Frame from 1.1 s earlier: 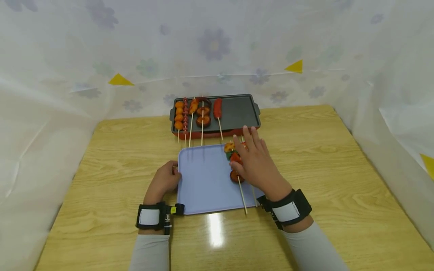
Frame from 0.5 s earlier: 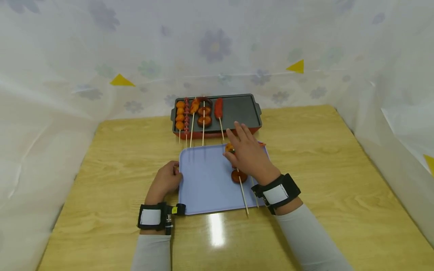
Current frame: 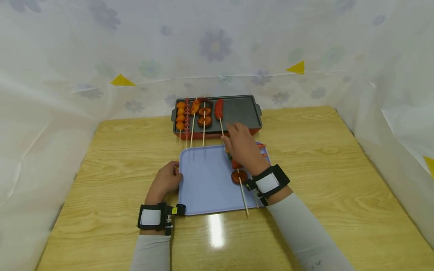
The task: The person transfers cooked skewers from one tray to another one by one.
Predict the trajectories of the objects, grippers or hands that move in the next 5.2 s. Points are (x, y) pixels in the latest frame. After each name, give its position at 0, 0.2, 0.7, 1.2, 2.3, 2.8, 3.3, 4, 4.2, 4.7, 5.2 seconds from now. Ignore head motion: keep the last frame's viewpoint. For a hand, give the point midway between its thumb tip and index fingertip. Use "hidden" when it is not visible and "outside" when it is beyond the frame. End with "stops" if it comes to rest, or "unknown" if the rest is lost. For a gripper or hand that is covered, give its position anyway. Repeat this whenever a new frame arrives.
red sausage skewer: (219, 110) (219, 110) (219, 110) (224, 113) (222, 114) (224, 115) (221, 110) (227, 115) (228, 115) (233, 121) (231, 137)
right hand: (226, 132) (224, 128) (224, 127) (228, 134) (228, 138) (228, 141) (229, 141) (236, 147) (237, 148) (241, 156) (239, 174)

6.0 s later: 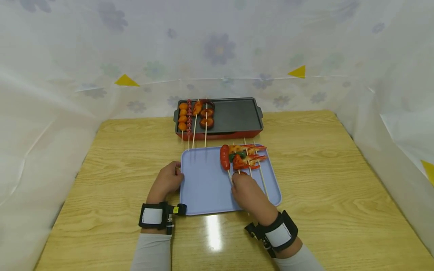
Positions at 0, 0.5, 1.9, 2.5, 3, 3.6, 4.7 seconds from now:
right hand: (236, 187) (235, 188) (231, 165) unknown

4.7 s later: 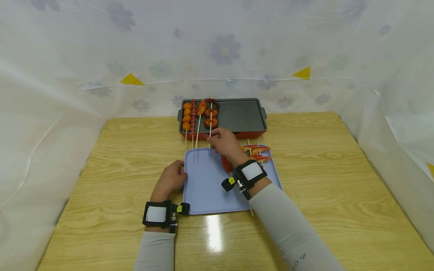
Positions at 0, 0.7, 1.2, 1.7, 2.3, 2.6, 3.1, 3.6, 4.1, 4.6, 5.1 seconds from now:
mushroom and octopus tentacle skewer: (211, 114) (211, 112) (212, 111) (219, 111) (226, 115) (231, 119) (231, 134) (223, 150) (216, 159) stops
right hand: (211, 136) (212, 141) (215, 142) (223, 148) (229, 157) (232, 163) (236, 178) (229, 192) (224, 197) stops

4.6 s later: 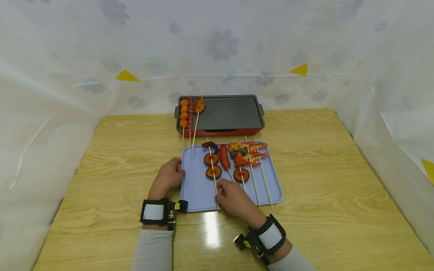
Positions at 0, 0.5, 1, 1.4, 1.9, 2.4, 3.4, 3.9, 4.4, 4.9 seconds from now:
right hand: (218, 193) (220, 193) (218, 189) (216, 180) (221, 172) (226, 149) (209, 135) (238, 132) (271, 151) (273, 161)

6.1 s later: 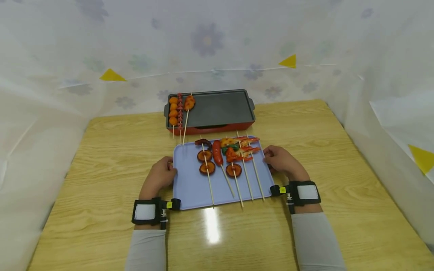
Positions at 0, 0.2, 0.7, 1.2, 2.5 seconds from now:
left hand: (175, 165) (174, 163) (176, 138) (194, 129) (192, 127)

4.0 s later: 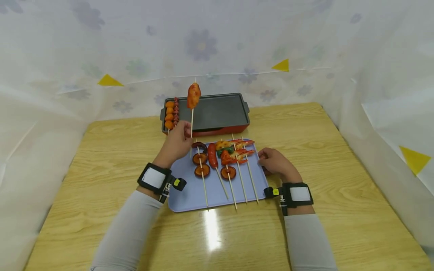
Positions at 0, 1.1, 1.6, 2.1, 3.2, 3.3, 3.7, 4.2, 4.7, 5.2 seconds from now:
orange chicken wing skewer: (194, 96) (190, 117) (187, 134) (185, 151) (187, 156) stops
left hand: (194, 132) (192, 164) (191, 175) (190, 186) (192, 186) (192, 184) (188, 169) (180, 144) (178, 131) (175, 139)

